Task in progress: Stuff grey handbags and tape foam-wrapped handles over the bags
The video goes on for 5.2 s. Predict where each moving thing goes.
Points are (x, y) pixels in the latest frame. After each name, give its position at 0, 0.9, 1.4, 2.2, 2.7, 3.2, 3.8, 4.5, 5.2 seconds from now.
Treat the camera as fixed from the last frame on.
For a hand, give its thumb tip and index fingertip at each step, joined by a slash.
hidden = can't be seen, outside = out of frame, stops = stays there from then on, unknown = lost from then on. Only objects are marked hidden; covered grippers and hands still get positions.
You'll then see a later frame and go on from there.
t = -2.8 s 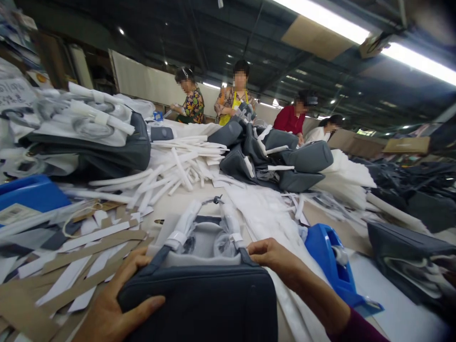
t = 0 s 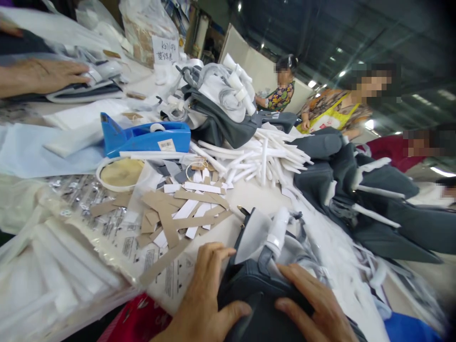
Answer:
grey handbag with foam-wrapped handles: (267, 299) (300, 324) (303, 327) (309, 333) (284, 319) (276, 315) (271, 310) (268, 297) (272, 312)
left hand: (241, 308)/(238, 260) (278, 289)/(257, 250) unknown
right hand: (280, 297)/(276, 268) outside outside (346, 330)/(352, 288) (332, 309)/(333, 282) (324, 307)/(328, 296) (319, 304)/(312, 291) unknown

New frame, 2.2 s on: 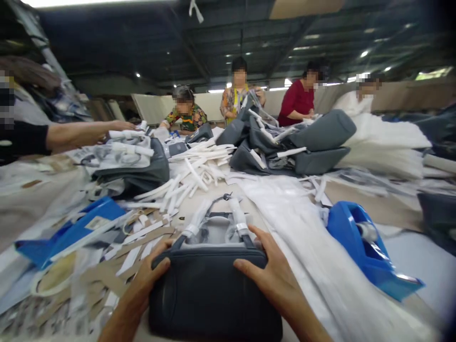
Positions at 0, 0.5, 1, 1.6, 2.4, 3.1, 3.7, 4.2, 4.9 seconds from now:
white foam tube: (195, 174) (195, 174) (195, 174) (195, 174) (195, 174) (195, 174) (195, 174) (195, 174) (200, 161)
left hand: (175, 256)/(178, 245) (183, 253)/(179, 255) (189, 253)/(192, 251) (194, 248)/(192, 246) (195, 234)/(187, 232) (216, 257)/(222, 252) (215, 256)/(221, 248) (225, 271)/(223, 250) (225, 276)/(224, 251)
right hand: (240, 260)/(249, 227) (240, 252)/(250, 231) (241, 254)/(250, 244) (241, 255)/(236, 249) unknown

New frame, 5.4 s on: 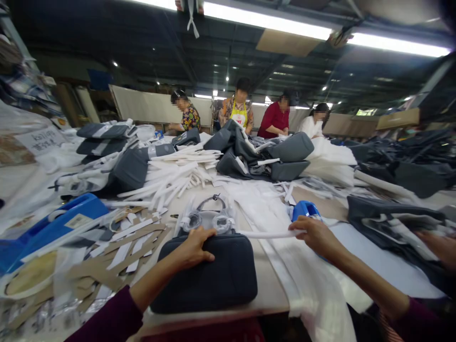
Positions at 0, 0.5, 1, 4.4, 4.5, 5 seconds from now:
grey handbag with foam-wrapped handles: (207, 268) (207, 268) (209, 266) (211, 250) (213, 252) (218, 260)
white foam tube: (268, 235) (252, 235) hidden hidden hidden hidden
brown hang tag with string: hidden hidden hidden (172, 183) (187, 173) (239, 208)
left hand: (211, 257)/(218, 239) (212, 258)/(218, 241) (214, 260)/(218, 241) (216, 203)/(217, 200) (212, 196)/(216, 195) (224, 201)/(227, 203)
right hand: (300, 235)/(289, 233) (273, 234)/(264, 232) (241, 241)/(238, 239) (158, 171)/(166, 167) (179, 168)/(185, 163) (229, 194)/(231, 191)

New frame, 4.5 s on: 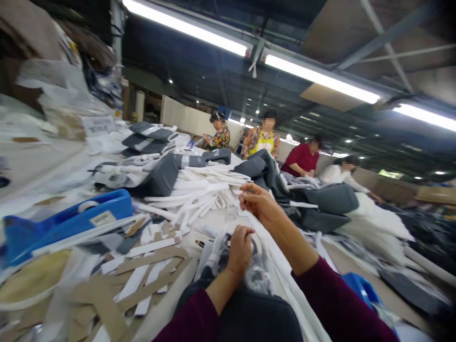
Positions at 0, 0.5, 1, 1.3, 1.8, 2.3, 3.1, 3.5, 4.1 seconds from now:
grey handbag with foam-wrapped handles: (239, 312) (244, 329) stops
brown hang tag with string: (246, 203) (300, 269) (308, 275) (307, 275) (294, 260) (290, 239) hidden hidden hidden
left hand: (252, 233)/(257, 233) (283, 254)/(281, 254) (274, 238)/(275, 241) (273, 238)/(272, 234) (267, 231)/(268, 224) (256, 226)/(253, 218) (250, 248)/(252, 242) (253, 239)/(254, 236) (259, 239)/(253, 230)
right hand: (241, 195)/(243, 189) (286, 243)/(283, 237) (294, 251)/(284, 239) (288, 253)/(279, 242) (291, 260)/(281, 250) (272, 213)/(271, 220) (256, 242)/(251, 242) (257, 239)/(254, 239) (266, 228)/(256, 220)

